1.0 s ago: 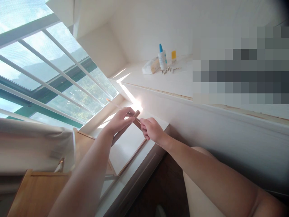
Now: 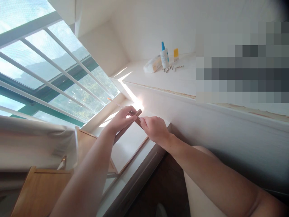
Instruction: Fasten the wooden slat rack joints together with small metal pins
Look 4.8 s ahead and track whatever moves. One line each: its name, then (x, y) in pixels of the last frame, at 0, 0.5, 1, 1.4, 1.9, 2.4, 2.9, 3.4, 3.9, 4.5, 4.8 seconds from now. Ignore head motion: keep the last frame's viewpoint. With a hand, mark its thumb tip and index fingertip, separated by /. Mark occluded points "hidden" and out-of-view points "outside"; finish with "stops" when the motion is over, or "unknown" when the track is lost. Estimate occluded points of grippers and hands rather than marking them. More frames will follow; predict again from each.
right hand: (141, 119)/(145, 128) (142, 118)/(147, 129) (142, 120)/(149, 127) (143, 120)/(150, 127) (141, 119)/(148, 128) (142, 119)/(149, 130) (142, 119)/(149, 130) (141, 120)/(149, 129) (142, 119)/(149, 126) (143, 119)/(151, 125) (144, 119)/(151, 125)

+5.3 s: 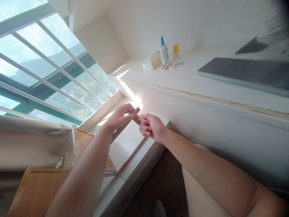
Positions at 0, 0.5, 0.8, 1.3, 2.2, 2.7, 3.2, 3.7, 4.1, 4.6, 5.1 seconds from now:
right hand: (141, 117)/(149, 123) (140, 117)/(147, 128) (140, 117)/(147, 125) (141, 117)/(149, 124) (140, 118)/(144, 127) (140, 118)/(146, 128) (139, 117)/(145, 127) (141, 116)/(149, 122) (141, 116)/(148, 123) (140, 116)/(145, 124) (141, 117)/(149, 123)

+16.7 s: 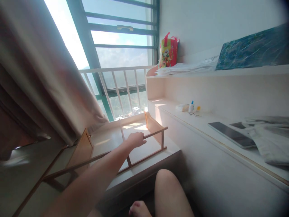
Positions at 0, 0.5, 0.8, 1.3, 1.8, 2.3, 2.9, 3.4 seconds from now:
wooden three-shelf rack: (118, 152) (114, 148) (109, 132) (101, 107) (93, 124) (111, 145) (117, 151) (115, 153)
left hand: (146, 141)/(143, 139) (142, 131)/(136, 135) (125, 104)/(119, 110) (71, 67)/(71, 80) (39, 129)/(43, 138) (80, 168)/(85, 172) (92, 171)/(96, 174) (99, 172)/(99, 173)

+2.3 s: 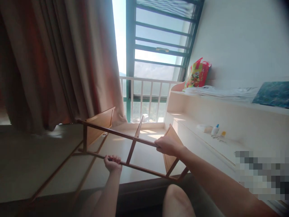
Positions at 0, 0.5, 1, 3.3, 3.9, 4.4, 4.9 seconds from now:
wooden three-shelf rack: (133, 143) (136, 150) (133, 152) (130, 147) stops
left hand: (109, 155)/(111, 159) (113, 161)/(116, 164) (117, 164)/(117, 165) unknown
right hand: (159, 147)/(159, 147) (159, 153)/(159, 155) (151, 152)/(152, 153) unknown

